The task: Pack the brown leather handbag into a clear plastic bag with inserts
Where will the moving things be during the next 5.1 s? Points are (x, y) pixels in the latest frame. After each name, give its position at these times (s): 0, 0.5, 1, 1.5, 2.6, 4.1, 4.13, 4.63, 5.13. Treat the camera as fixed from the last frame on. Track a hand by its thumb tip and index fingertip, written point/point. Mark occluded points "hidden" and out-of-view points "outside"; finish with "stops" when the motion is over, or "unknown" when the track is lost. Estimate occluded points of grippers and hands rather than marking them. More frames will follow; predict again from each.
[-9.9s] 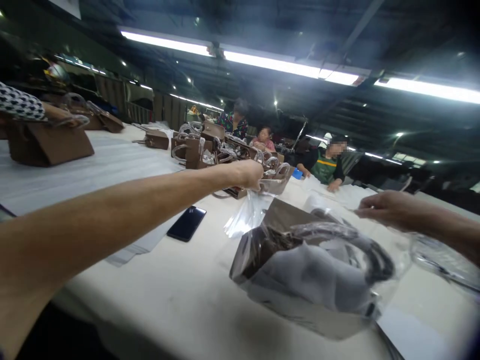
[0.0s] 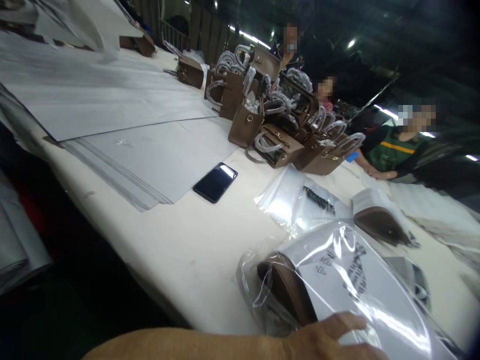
brown handbag with paper inserts in clear plastic bag: hidden (324, 274) (326, 297) (320, 289) (323, 287) outside outside outside (407, 354)

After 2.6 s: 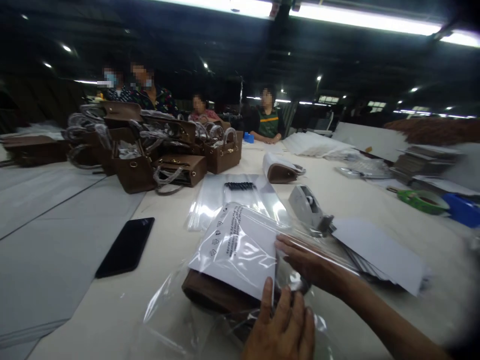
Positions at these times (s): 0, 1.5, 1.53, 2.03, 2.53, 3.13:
brown handbag with paper inserts in clear plastic bag: (236, 265) (246, 270) (243, 269) (235, 280) (244, 278) (241, 271)
left hand: (312, 331)/(311, 319) (228, 289)/(248, 293) (221, 280)/(239, 284) (183, 166)/(177, 167) (145, 234)/(160, 222) (172, 287)/(180, 276)
right hand: (293, 260)/(278, 247) (280, 223)/(268, 190) (277, 218)/(265, 195) (278, 172)/(282, 176) (265, 204)/(269, 200) (262, 189)/(270, 194)

